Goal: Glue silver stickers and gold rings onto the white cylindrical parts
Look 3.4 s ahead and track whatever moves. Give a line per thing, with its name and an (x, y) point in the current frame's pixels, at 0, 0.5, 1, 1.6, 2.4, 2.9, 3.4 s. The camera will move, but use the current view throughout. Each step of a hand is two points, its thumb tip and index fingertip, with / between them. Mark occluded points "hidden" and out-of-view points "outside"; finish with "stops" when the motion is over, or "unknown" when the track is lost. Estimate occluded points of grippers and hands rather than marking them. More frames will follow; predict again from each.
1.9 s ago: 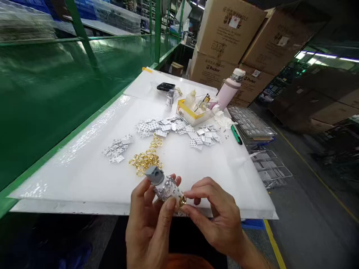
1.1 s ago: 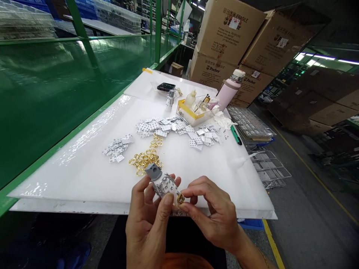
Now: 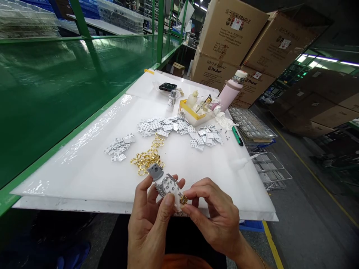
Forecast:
gold ring: (183, 200) (185, 203) (188, 206) (188, 205) (185, 200) (183, 197) (177, 197)
left hand: (168, 190)/(160, 176) (169, 193)/(159, 179) (170, 193)/(159, 179) (173, 193)/(160, 181) (172, 196)/(158, 184) (169, 188)/(160, 175) (171, 178)/(165, 165)
right hand: (185, 205)/(184, 198) (188, 208)/(186, 201) (190, 213)/(190, 205) (188, 211)/(188, 203) (187, 204)/(188, 200) (184, 204)/(185, 195) (210, 99)/(210, 102)

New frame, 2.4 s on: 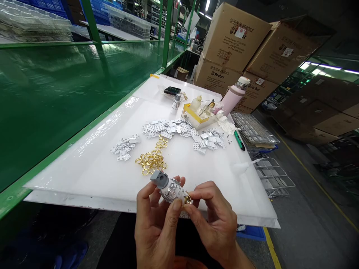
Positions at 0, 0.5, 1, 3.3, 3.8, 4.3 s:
white cylindrical part with gray tip: (172, 191) (170, 186) (176, 183) hidden (179, 183) (181, 187)
gold ring: (188, 200) (186, 197) (180, 197) hidden (175, 199) (178, 205)
white squeeze glue bottle: (241, 167) (241, 167) (241, 167) (241, 167) (245, 169) (255, 176)
left hand: (176, 195)/(162, 183) (172, 188)/(164, 176) (175, 178)/(168, 166) unknown
right hand: (189, 204)/(190, 200) (186, 204)/(188, 195) (214, 104)/(213, 106) (270, 151)/(268, 147) (240, 166)/(236, 166) (261, 169)/(247, 171)

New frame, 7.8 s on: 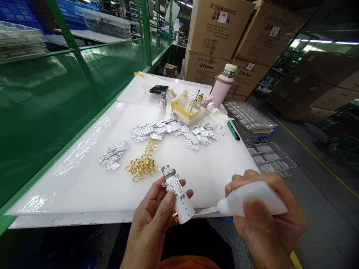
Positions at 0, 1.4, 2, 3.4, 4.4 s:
white cylindrical part with gray tip: (177, 195) (178, 196) (178, 197) (178, 195) (168, 191)
white squeeze glue bottle: (254, 200) (244, 189) (247, 193) (253, 200) (246, 146)
left hand: (174, 186)/(173, 175) (170, 189)/(175, 172) (171, 188)/(175, 173) (170, 188)/(173, 173) (168, 187)/(161, 169)
right hand: (243, 195)/(234, 189) (239, 186)/(230, 181) (242, 190)/(233, 185) (244, 195)/(235, 191) (234, 149)/(237, 149)

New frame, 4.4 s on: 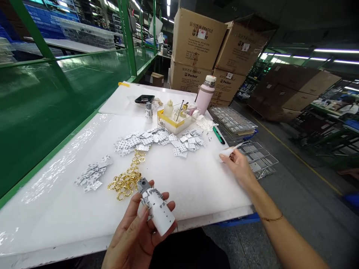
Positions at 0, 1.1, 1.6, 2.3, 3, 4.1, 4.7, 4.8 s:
white cylindrical part with gray tip: (156, 207) (151, 216) (162, 224) (161, 225) (165, 226) (142, 219) (138, 209) (147, 210)
gold ring: hidden (149, 239) (155, 244) (155, 245) (157, 244) hidden hidden hidden
silver patterned square sticker: hidden (182, 143) (156, 220) (159, 231) (159, 226) (150, 232) (146, 220) (157, 220)
silver patterned square sticker: hidden hidden hidden hidden hidden (144, 150) (163, 192) (167, 197)
left hand: (156, 202)/(148, 183) (152, 209)/(149, 189) (158, 204)/(169, 203) (159, 209)/(168, 202) (161, 207)/(168, 199) (150, 217)/(144, 195) (150, 207)/(140, 187) (157, 209)/(146, 186)
right hand: (220, 155)/(222, 154) (184, 150)/(181, 153) (175, 221)/(162, 223) (184, 250)/(167, 243) (179, 231)/(165, 235) (146, 153)/(146, 154) (168, 187)/(165, 192) (171, 196)/(167, 201)

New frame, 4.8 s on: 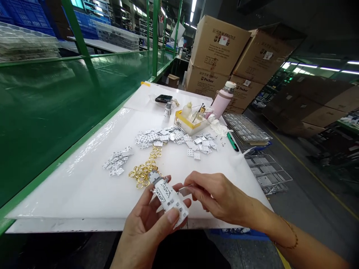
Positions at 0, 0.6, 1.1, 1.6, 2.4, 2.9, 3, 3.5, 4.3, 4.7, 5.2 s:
white cylindrical part with gray tip: (168, 198) (168, 192) (164, 200) (151, 203) (149, 207) (163, 202) (165, 201) (166, 202) stops
silver patterned square sticker: (177, 209) (178, 201) (172, 213) (156, 221) (154, 225) (168, 219) (169, 218) (169, 218) (171, 217) (172, 215) (170, 215)
silver patterned square sticker: (186, 191) (190, 209) (188, 207) (178, 219) (175, 216) (180, 200) (178, 202) (178, 203) (181, 205) (180, 202) (179, 201)
left hand: (181, 198)/(166, 177) (181, 193)/(166, 178) (177, 200)/(162, 180) (163, 205)/(149, 184) (158, 210)/(149, 186) (169, 207)/(167, 187) (169, 206)/(167, 185) (174, 205)/(171, 188) (172, 206)/(174, 187) (173, 204)/(169, 195) (171, 205)/(169, 196)
right hand: (190, 190)/(186, 194) (200, 193)/(198, 196) (197, 210)/(186, 206) (184, 212)/(181, 212) (184, 217)/(178, 217) (192, 210)/(177, 199) (191, 211)/(176, 198) (194, 214)/(177, 200) (197, 215)/(179, 203) (196, 209)/(179, 199) (195, 212)/(178, 201)

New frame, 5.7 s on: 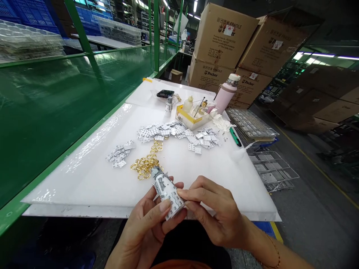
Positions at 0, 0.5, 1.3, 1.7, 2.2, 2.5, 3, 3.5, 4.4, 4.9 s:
white cylindrical part with gray tip: (167, 192) (171, 194) (180, 180) (185, 178) (185, 179) (185, 180) (189, 178) (193, 177) (182, 180) (179, 179)
silver patterned square sticker: (178, 198) (182, 209) (173, 190) (173, 185) (172, 185) (173, 185) (175, 182) (177, 187) (180, 197) (173, 195)
left hand: (176, 196)/(174, 177) (180, 202)/(179, 176) (170, 197)/(167, 197) (172, 198)/(174, 195) (173, 201)/(178, 193) (173, 202)/(175, 195) (172, 193)/(173, 193) (176, 192)/(176, 195) (172, 190)/(168, 197) (171, 190)/(174, 186)
right hand: (191, 205)/(176, 197) (180, 213)/(179, 195) (180, 196)/(182, 185) (180, 194)/(183, 183) (180, 192)/(182, 181) (180, 194)/(183, 183) (180, 195)/(187, 181) (183, 196)/(190, 179) (203, 189)/(200, 175) (236, 153)/(244, 155)

